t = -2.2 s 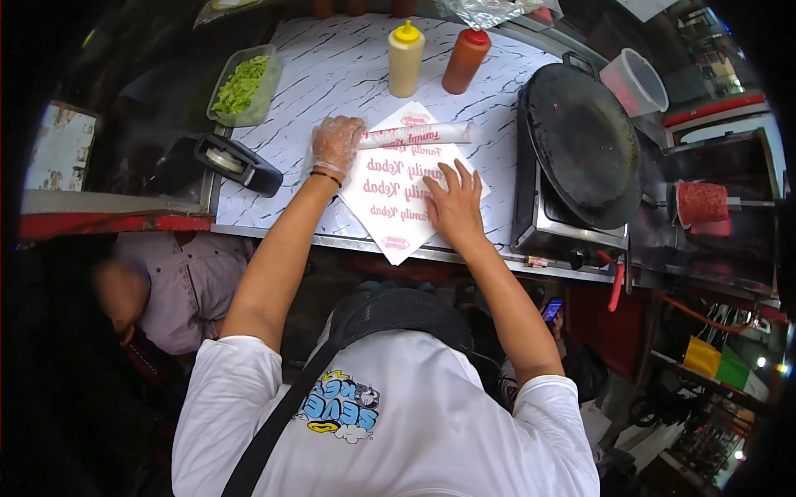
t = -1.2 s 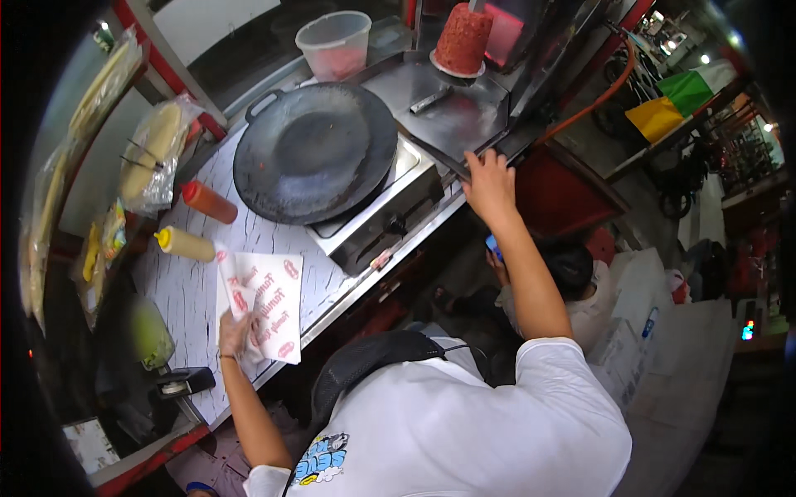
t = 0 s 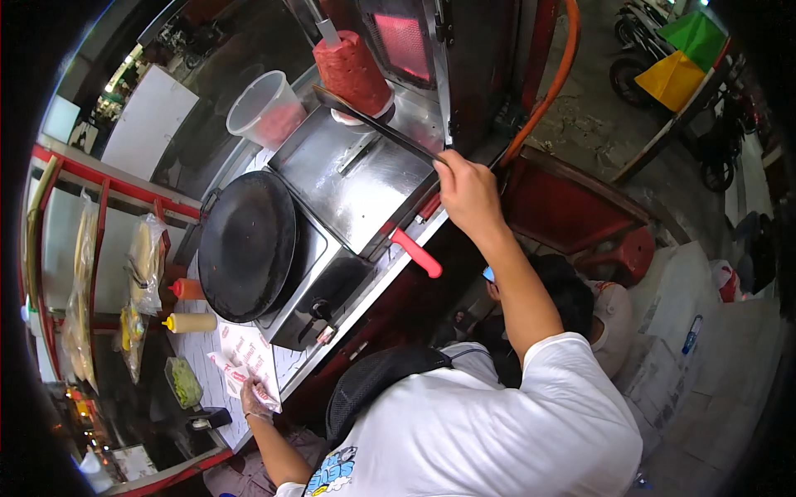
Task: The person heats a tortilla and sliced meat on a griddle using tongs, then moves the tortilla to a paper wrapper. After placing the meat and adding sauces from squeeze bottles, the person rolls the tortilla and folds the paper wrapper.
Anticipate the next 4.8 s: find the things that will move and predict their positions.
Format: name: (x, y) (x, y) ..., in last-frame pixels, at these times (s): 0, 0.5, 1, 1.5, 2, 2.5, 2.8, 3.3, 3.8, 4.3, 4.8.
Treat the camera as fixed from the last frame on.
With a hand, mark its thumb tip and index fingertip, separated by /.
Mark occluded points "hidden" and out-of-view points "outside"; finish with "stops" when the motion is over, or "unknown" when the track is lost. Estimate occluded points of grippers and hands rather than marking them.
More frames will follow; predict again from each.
kebab roll wrapped in printed paper: (241, 379) (242, 371) (244, 379) (236, 398) (215, 444) (213, 446) (211, 436) (207, 426) (189, 408) (195, 422) (161, 418)
long dark tongs: (379, 127) (404, 125) (363, 177) (299, 257) (299, 257) (299, 257) (299, 257) (299, 257) (299, 257) hidden hidden
red kebab meat on a vertical spit: (352, 73) (359, 65) (341, 84) stops
left hand: (249, 375)/(254, 381) (249, 369)/(255, 375) (251, 372)/(255, 370) (249, 407)/(254, 398) (225, 450)/(231, 443) (218, 449)/(225, 444) (217, 438)/(223, 433) (205, 436)/(215, 427) (204, 434)/(213, 418) (212, 455)/(218, 436) (179, 443)/(184, 426)
right hand: (439, 162)/(442, 163) (469, 169)/(470, 165) (427, 189)/(421, 171) (240, 399)/(235, 385) (211, 410)/(214, 401) (229, 406)/(233, 400) (222, 417)/(228, 412) (212, 429)/(207, 416) (172, 430)/(159, 418) unknown

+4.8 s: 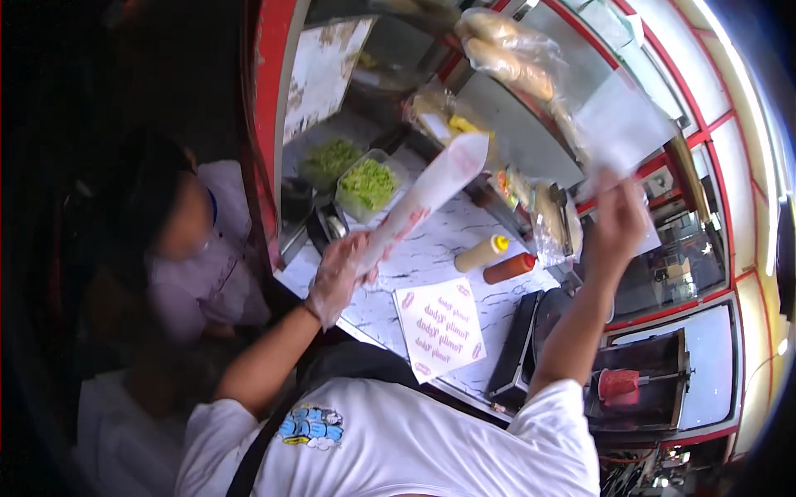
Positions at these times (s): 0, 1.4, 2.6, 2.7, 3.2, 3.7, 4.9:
kebab roll wrapped in printed paper: (417, 206) (440, 274) (457, 293) (471, 297) (488, 286) (504, 282) (431, 332)
white paper napkin: (622, 124) (388, 288) (431, 300) (443, 307) (432, 297) (442, 264) (433, 268)
left hand: (368, 235)/(389, 243) (363, 287)/(366, 273) (441, 316)/(437, 295) (445, 321)/(445, 298) (434, 308)/(437, 291) (423, 269)/(430, 239) (419, 352)/(409, 360)
right hand: (608, 186)/(614, 172) (406, 289)/(415, 273) (462, 300)/(460, 295) (468, 290)/(463, 291) (505, 277)/(503, 268) (500, 282)/(499, 271) (427, 367)/(427, 371)

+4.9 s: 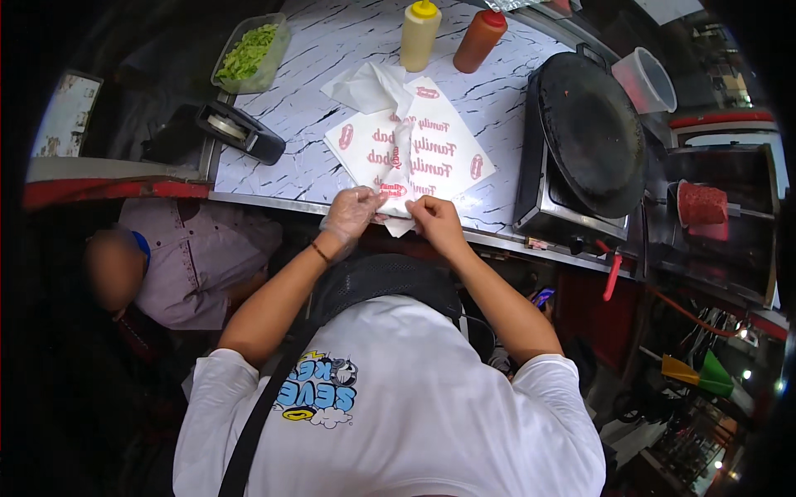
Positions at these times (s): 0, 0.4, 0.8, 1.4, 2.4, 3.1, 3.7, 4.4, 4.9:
kebab roll wrapped in printed paper: (397, 164) (393, 161) (399, 160) (398, 157) (397, 168) (401, 158) (397, 156) (390, 161) (388, 178)
white paper napkin: (369, 88) (369, 88) (369, 88) (369, 88) (369, 88) (369, 88) (369, 88) (381, 91) (396, 160)
left hand: (388, 197)/(383, 209) (376, 195)/(363, 198) (398, 233)/(405, 194) (398, 234)/(406, 198) (404, 234)/(411, 198) (405, 222)/(402, 188) (395, 233)/(404, 197) (391, 225)/(393, 183) (355, 163)/(356, 149)
right hand: (408, 211)/(414, 215) (387, 177)/(394, 156) (419, 127)/(426, 121) (406, 120)/(415, 125) (324, 132)/(328, 121) (288, 149)/(292, 145) (391, 170)/(404, 154) (413, 130)/(411, 124) (442, 200)/(432, 178)

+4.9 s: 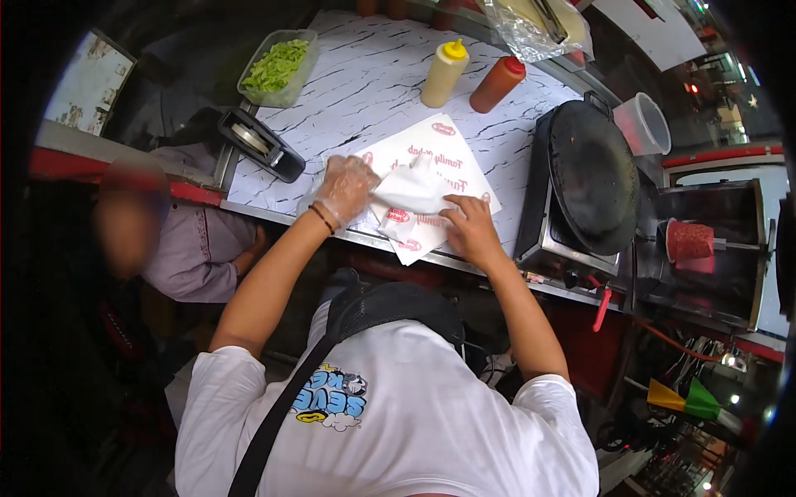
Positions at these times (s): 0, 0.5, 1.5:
kebab roll wrapped in printed paper: (404, 209) (404, 209) (416, 189)
left hand: (372, 189)/(374, 176) (361, 178)/(374, 159) (411, 186)/(391, 167)
right hand: (450, 232)/(444, 211) (439, 197)/(442, 171) (444, 214)/(435, 206)

